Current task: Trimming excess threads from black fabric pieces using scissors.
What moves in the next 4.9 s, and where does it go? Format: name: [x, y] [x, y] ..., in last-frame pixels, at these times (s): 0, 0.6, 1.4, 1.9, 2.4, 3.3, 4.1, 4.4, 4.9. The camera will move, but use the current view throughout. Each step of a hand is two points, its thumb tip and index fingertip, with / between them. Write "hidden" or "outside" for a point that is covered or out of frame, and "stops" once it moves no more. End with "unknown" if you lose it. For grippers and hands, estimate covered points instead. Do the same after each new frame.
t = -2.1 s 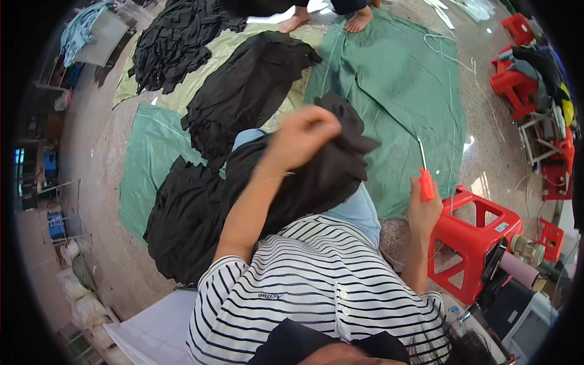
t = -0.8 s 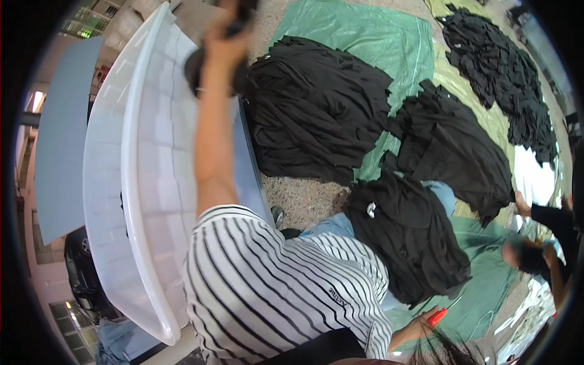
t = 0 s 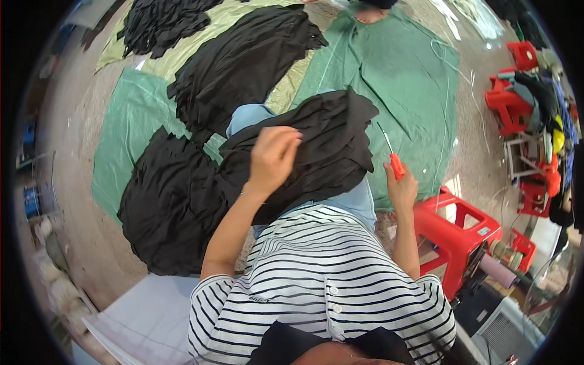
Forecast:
red-handled scissors: [394, 158] [399, 164] [396, 165] [384, 127] [399, 125] [399, 138] [380, 159] [398, 170] [384, 167]
black garment: [310, 155] [316, 117] [299, 157] [299, 164] [311, 168] [309, 161] [281, 158] stops
left hand: [296, 141]/[296, 137] [300, 71]/[301, 67] [278, 139]/[273, 125] [313, 216]/[309, 203] [340, 141]/[355, 130] [330, 125]/[323, 112] [349, 160]/[355, 132] [353, 164]/[358, 138] [350, 164]/[355, 140]
right hand: [387, 163]/[396, 167] [390, 168]/[395, 172] [390, 169]/[394, 174] [375, 134]/[382, 129] [385, 127]/[402, 110] [391, 144]/[404, 125] [376, 170]/[391, 172] [393, 179]/[405, 183] [381, 176]/[394, 180]

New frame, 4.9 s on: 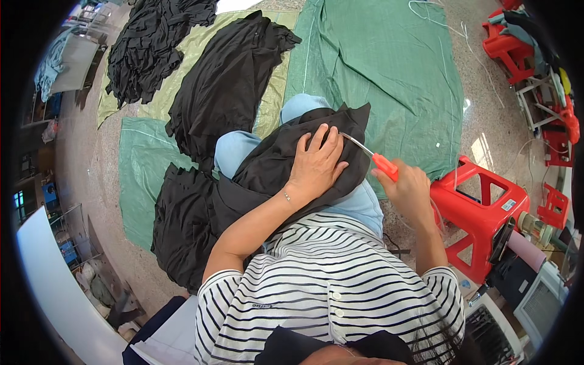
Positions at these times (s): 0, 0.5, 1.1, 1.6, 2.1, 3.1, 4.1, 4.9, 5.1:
red-handled scissors: [378, 160] [380, 153] [380, 180] [385, 182] [371, 190] [378, 188] [377, 191] [439, 160] [424, 146]
black garment: [278, 169] [299, 183] [277, 179] [272, 183] [271, 184] [270, 181] [283, 171] [299, 173] [171, 221]
left hand: [343, 163]/[341, 138] [310, 142]/[311, 132] [326, 162]/[326, 159] [320, 172]/[317, 166] [315, 167]/[316, 159] [325, 175]/[320, 166] [328, 150]/[327, 145] [278, 146]/[274, 126] [143, 225]/[141, 179]
right hand: [375, 172]/[392, 172] [372, 164]/[385, 162] [378, 190]/[395, 189] [381, 193]/[397, 193] [367, 202]/[379, 194] [372, 201]/[388, 198] [373, 203]/[392, 203] [426, 165]/[434, 161] [416, 154]/[422, 150]

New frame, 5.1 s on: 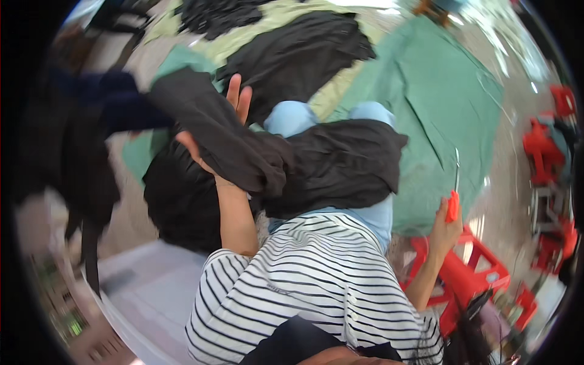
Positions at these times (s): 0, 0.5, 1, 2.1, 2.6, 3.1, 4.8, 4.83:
red-handled scissors: [454, 197] [458, 158] [454, 174] [455, 159] [518, 73] [435, 186] [397, 194] [397, 194]
black garment: [233, 141] [106, 269] [211, 165] stops
black garment: [342, 164] [342, 164] [342, 164] [349, 165] [335, 96] [330, 160] [332, 166] [332, 166]
left hand: [178, 135]/[204, 88] [72, 266]/[71, 269] [214, 171]/[200, 159] [299, 190]/[284, 156] [196, 106]/[187, 89] [279, 222]/[288, 214] [371, 135]/[364, 137] [372, 133]/[365, 137]
right hand: [446, 200]/[450, 200] [447, 162]/[455, 159] [443, 180]/[450, 177] [435, 168]/[450, 151] [499, 65]/[515, 47] [428, 194]/[438, 182] [392, 204]/[403, 204] [391, 204]/[402, 205]

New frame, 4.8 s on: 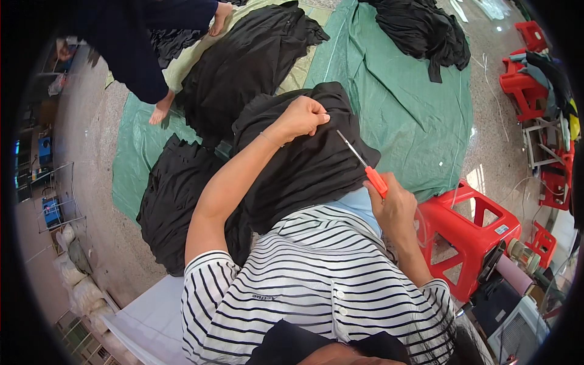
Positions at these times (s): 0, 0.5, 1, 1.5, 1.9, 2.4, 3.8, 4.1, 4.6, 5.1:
red-handled scissors: [370, 172] [384, 166] [375, 171] [382, 156] [361, 150] [369, 144] [382, 166] [387, 151] [434, 154] [430, 122]
black garment: [301, 162] [303, 164] [299, 150] [299, 157] [303, 160] [302, 160] [297, 158] [299, 156] [292, 149] [212, 173]
left hand: [329, 119]/[323, 124] [340, 118]/[336, 119] [365, 153]/[368, 139] [321, 112]/[323, 108] [313, 110]/[314, 102] [317, 103]/[316, 95] [335, 128]/[338, 122] [358, 148]/[346, 110] [372, 185]/[382, 165] [156, 235]/[149, 219]
right hand: [367, 185]/[380, 182] [378, 176]/[389, 173] [374, 183]/[388, 181] [376, 166]/[387, 162] [359, 161]/[372, 158] [364, 156]/[378, 155] [376, 178]/[387, 178] [383, 161]/[393, 160] [425, 161]/[430, 158] [416, 127]/[426, 116]

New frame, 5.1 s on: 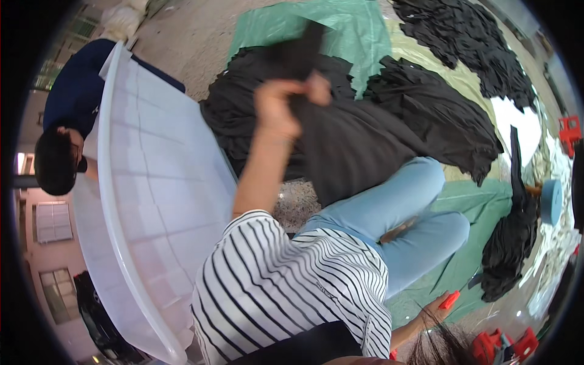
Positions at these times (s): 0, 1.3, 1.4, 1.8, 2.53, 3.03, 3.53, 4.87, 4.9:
red-handled scissors: [454, 297] [416, 288] [415, 293] [417, 294] [422, 294] [427, 272] [437, 307] [527, 340] [530, 337]
black garment: [342, 132] [286, 111] stops
bundle of black garments: [438, 114] [438, 114] [438, 114] [433, 123] [426, 93] [356, 37] [416, 186] [441, 229] [441, 229]
left hand: [294, 105]/[313, 91] [452, 124]/[467, 93] [461, 132]/[476, 104] [448, 140]/[470, 136] [426, 68]/[430, 72] [312, 39]/[336, 27] [398, 234]/[425, 224] [398, 263]/[432, 235] [395, 269]/[429, 245]
right hand: [448, 290]/[455, 291] [417, 282]/[423, 285] [421, 278]/[426, 282] [424, 274]/[429, 278] [415, 290]/[421, 292] [422, 268]/[435, 267] [435, 299]/[443, 304] unknown

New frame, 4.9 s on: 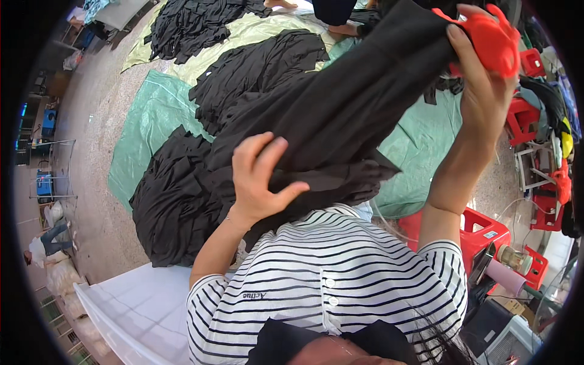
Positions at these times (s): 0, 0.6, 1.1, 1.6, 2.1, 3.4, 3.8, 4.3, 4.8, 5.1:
red-handled scissors: [488, 41] [394, 149] [502, 173] [402, 36] [374, 139] [375, 128] [376, 123] [379, 122] [398, 176] [381, 191]
black garment: [347, 100] [320, 184] [344, 188] [287, 160] [295, 165] [297, 158] [298, 159] [299, 156] [294, 164] [292, 165]
left hand: [308, 187]/[290, 148] [293, 207]/[278, 183] [241, 218]/[235, 205] [212, 118]/[201, 104] [311, 121]/[310, 113] [322, 100]/[320, 96] [321, 103]/[319, 96] [309, 84]/[308, 81] [327, 148]/[328, 141] [331, 138]/[327, 139]
right hand: [450, 28]/[464, 11] [381, 161]/[391, 146] [487, 162]/[506, 149] [387, 52]/[399, 34] [372, 153]/[382, 136] [376, 139]/[396, 136] [376, 136]/[397, 135] [376, 134]/[394, 132] [391, 185]/[405, 181] [378, 202]/[393, 199]

